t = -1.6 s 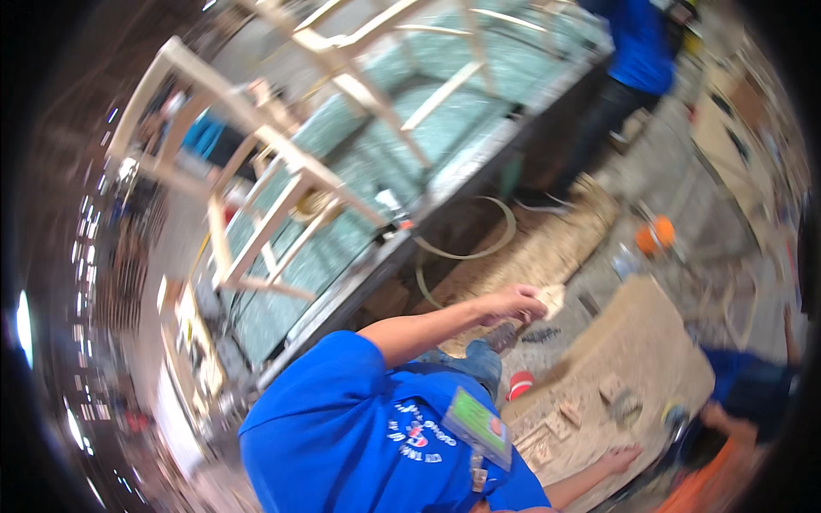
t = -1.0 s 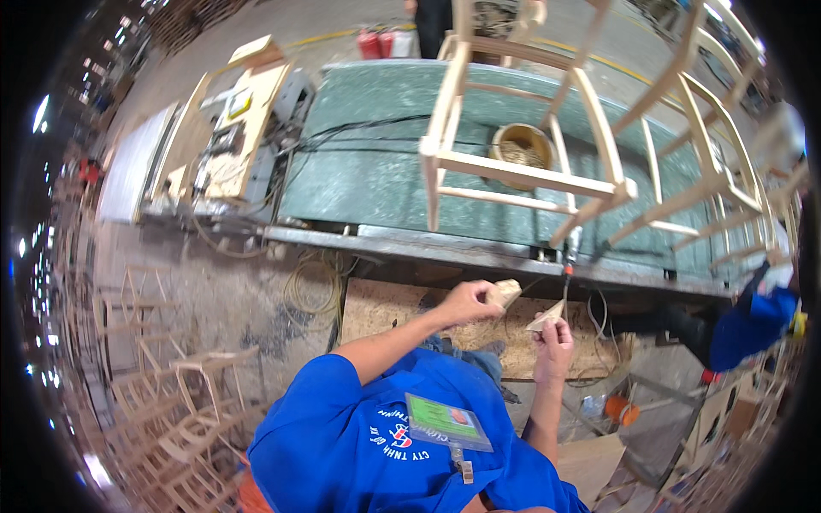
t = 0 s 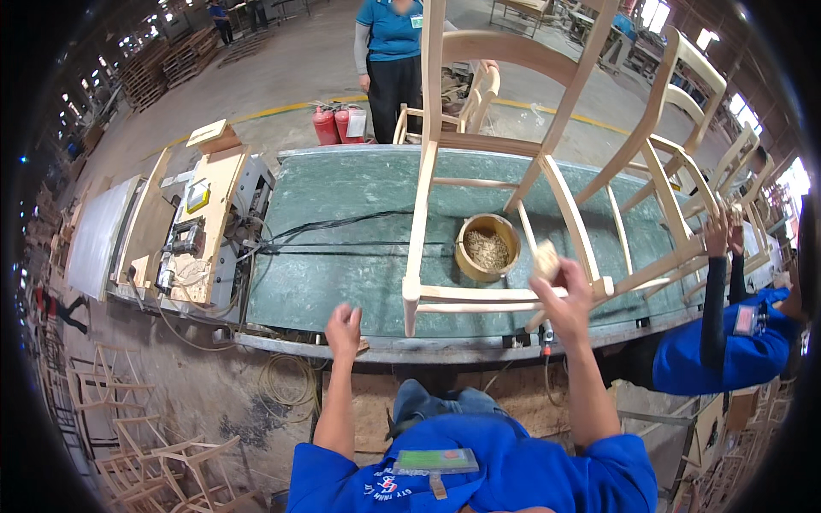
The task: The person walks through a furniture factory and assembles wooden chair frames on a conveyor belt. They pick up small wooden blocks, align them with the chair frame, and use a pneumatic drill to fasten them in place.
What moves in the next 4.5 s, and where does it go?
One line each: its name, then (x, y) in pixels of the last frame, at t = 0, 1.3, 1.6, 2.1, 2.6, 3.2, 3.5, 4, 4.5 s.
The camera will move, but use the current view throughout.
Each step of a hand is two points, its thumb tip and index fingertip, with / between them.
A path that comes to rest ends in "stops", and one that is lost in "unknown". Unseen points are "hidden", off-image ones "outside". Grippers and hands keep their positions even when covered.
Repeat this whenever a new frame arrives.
wooden corner block: (545, 262) (479, 190) (511, 184) (544, 171) (541, 173) (543, 172) (546, 171) stops
left hand: (361, 309)/(348, 303) (478, 190)/(474, 194) (510, 186)/(508, 185) (547, 167)/(543, 172) (545, 169)/(542, 174) (548, 169)/(544, 175) (548, 170)/(545, 177) (546, 178)/(537, 176) (538, 166)/(532, 155)
right hand: (536, 280)/(549, 264) (493, 204)/(500, 187) (519, 188)/(515, 183) (561, 211)/(574, 199) (562, 213)/(571, 202) (563, 215)/(575, 206) (562, 214)/(574, 208) (556, 183)/(566, 183) (555, 182)/(565, 183)

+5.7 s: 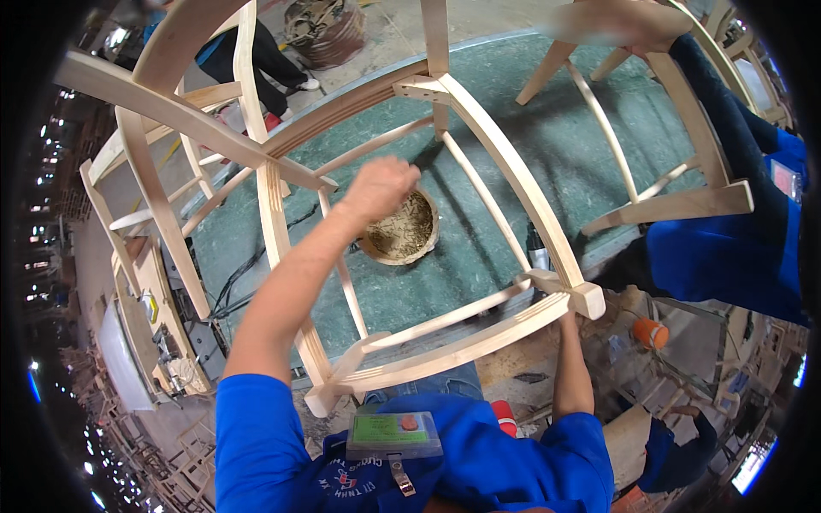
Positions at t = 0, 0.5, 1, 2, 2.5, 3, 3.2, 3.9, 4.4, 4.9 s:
wooden corner block: (422, 90) (422, 90) (422, 90) (422, 90) (422, 90) (422, 90) (422, 90) (436, 106) (441, 106) (446, 98)
silver and black pneumatic drill: (539, 256) (531, 251) (577, 339) (544, 305) (485, 248) (491, 248) (497, 226) (511, 207) (511, 204) (502, 204)
left hand: (409, 186)/(413, 180) (422, 232)/(415, 226) (391, 218)/(399, 213) (378, 155)/(383, 140) (416, 142)/(424, 155) (432, 141)/(438, 157) (404, 116)/(419, 123) (431, 103)/(433, 109) (440, 108)/(438, 109) (449, 96)/(449, 101)
right hand: (543, 277)/(543, 267) (518, 265)/(536, 247) (557, 334)/(568, 323) (537, 336)/(538, 277) (486, 274)/(490, 230) (502, 260)/(490, 236) (499, 242)/(494, 219) (519, 230)/(517, 214) (519, 229)/(516, 213) (512, 230)/(510, 214)

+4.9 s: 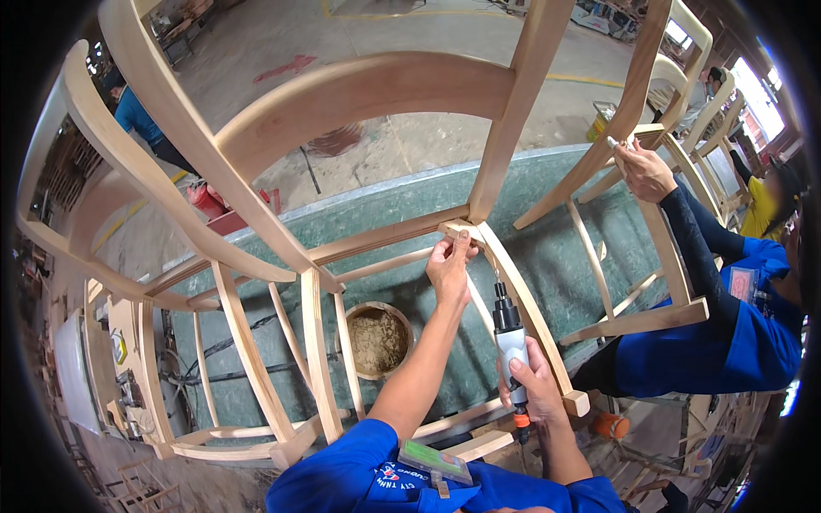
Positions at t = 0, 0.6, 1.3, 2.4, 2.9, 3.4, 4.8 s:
silver and black pneumatic drill: (511, 345) (507, 349) (471, 310) (468, 304) (466, 301) (465, 296) (467, 342)
left hand: (465, 231)/(463, 233) (460, 239)/(463, 239) (463, 236)/(457, 224) (454, 233)/(455, 225) (454, 233)/(455, 226) (456, 236)/(457, 225) (434, 265)/(437, 266)
right hand: (514, 362)/(512, 345) (509, 362)/(509, 345) (476, 319)/(474, 314) (472, 311)/(471, 306) (469, 310)/(470, 306) (469, 303)/(469, 300) (463, 356)/(470, 338)

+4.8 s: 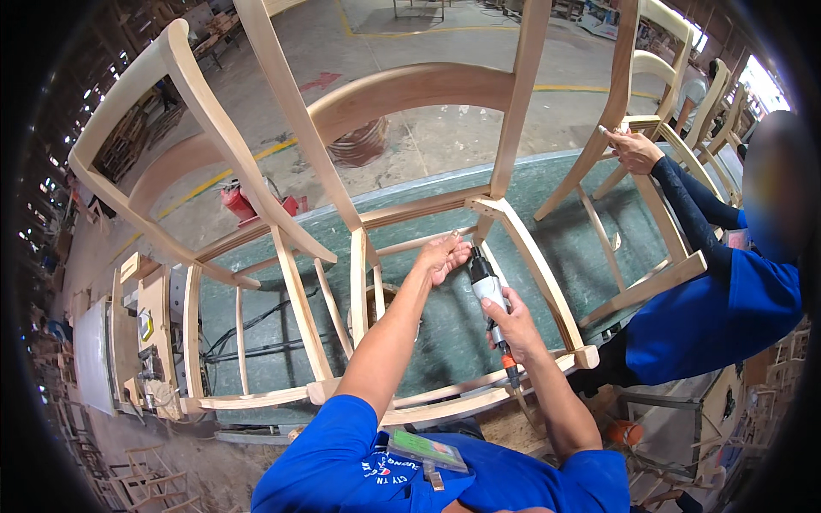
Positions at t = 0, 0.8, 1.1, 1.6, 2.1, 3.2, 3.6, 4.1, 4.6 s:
silver and black pneumatic drill: (489, 294) (490, 281) (485, 272) (483, 265) (480, 258) (462, 293) (456, 289) (462, 262) (444, 250)
left hand: (460, 236)/(462, 238) (474, 221)/(476, 228) (476, 220)/(479, 225) (477, 218)/(481, 219) (449, 229)/(452, 227) (462, 222)/(463, 218) (467, 222)/(473, 221) (490, 221)/(495, 219) (467, 208)/(471, 207)
right hand: (485, 302)/(491, 294) (488, 288)/(493, 281) (482, 278)/(489, 272) (479, 269)/(485, 265) (472, 259)/(482, 254) (458, 305)/(466, 295) (459, 297)/(457, 296) (455, 259)/(462, 265) (439, 237)/(447, 246)

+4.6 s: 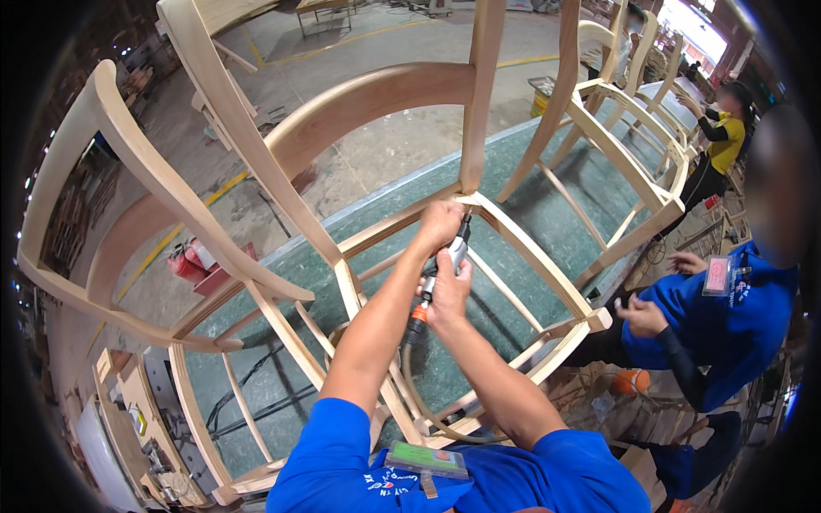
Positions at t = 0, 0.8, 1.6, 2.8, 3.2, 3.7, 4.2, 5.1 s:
silver and black pneumatic drill: (449, 259) (455, 260) (519, 304) (524, 299) (523, 297) (526, 307) (531, 301) (521, 307)
wooden chair frame: (218, 340) (218, 340) (218, 340) (218, 340) (218, 340) (218, 340) (258, 353) (193, 349)
left hand: (460, 213)/(462, 211) (415, 204)/(413, 203) (372, 359)/(374, 356) (384, 350)/(384, 344) (375, 349)/(372, 346) (341, 329)/(342, 327) (206, 394)/(188, 387) (368, 371)/(370, 368)
right hand: (443, 247)/(449, 255) (447, 256)/(456, 261) (519, 314)/(518, 301) (525, 310)/(520, 302) (523, 304)/(518, 300) (531, 315)/(526, 311) (535, 301)/(532, 304) (525, 312)/(521, 310)

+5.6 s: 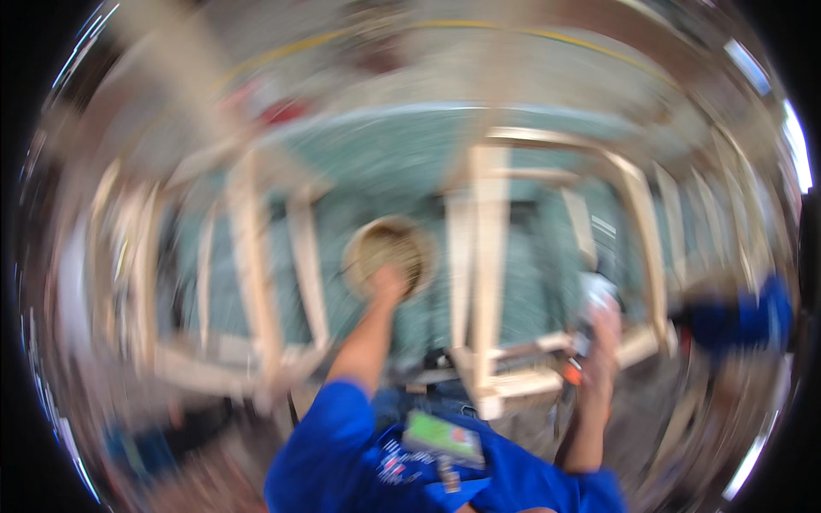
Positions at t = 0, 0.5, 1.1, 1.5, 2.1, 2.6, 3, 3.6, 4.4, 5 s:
wooden corner block: (279, 381) (279, 381) (279, 381) (279, 381) (279, 381) (279, 381) (279, 381) (279, 381) (331, 390) (534, 280)
silver and black pneumatic drill: (594, 298) (587, 291) (566, 295) (579, 261) (583, 205) (581, 194) (575, 187) (598, 265) (594, 411) (620, 289)
left hand: (400, 272)/(398, 274) (356, 205)/(351, 197) (572, 181)/(568, 180) (582, 181)/(578, 178) (599, 177)/(597, 170) (575, 175)/(562, 181) (543, 167)/(528, 176) (453, 362)/(454, 353) (335, 400)/(326, 389) (525, 301)/(539, 277)
right hand: (605, 306)/(600, 298) (584, 303)/(581, 280) (570, 312)/(565, 282) (590, 272)/(574, 265) (584, 200)/(579, 206) (585, 185)/(583, 195) (578, 176)/(575, 185) (613, 266)/(589, 265) (588, 431)/(595, 403) (611, 314)/(606, 273)

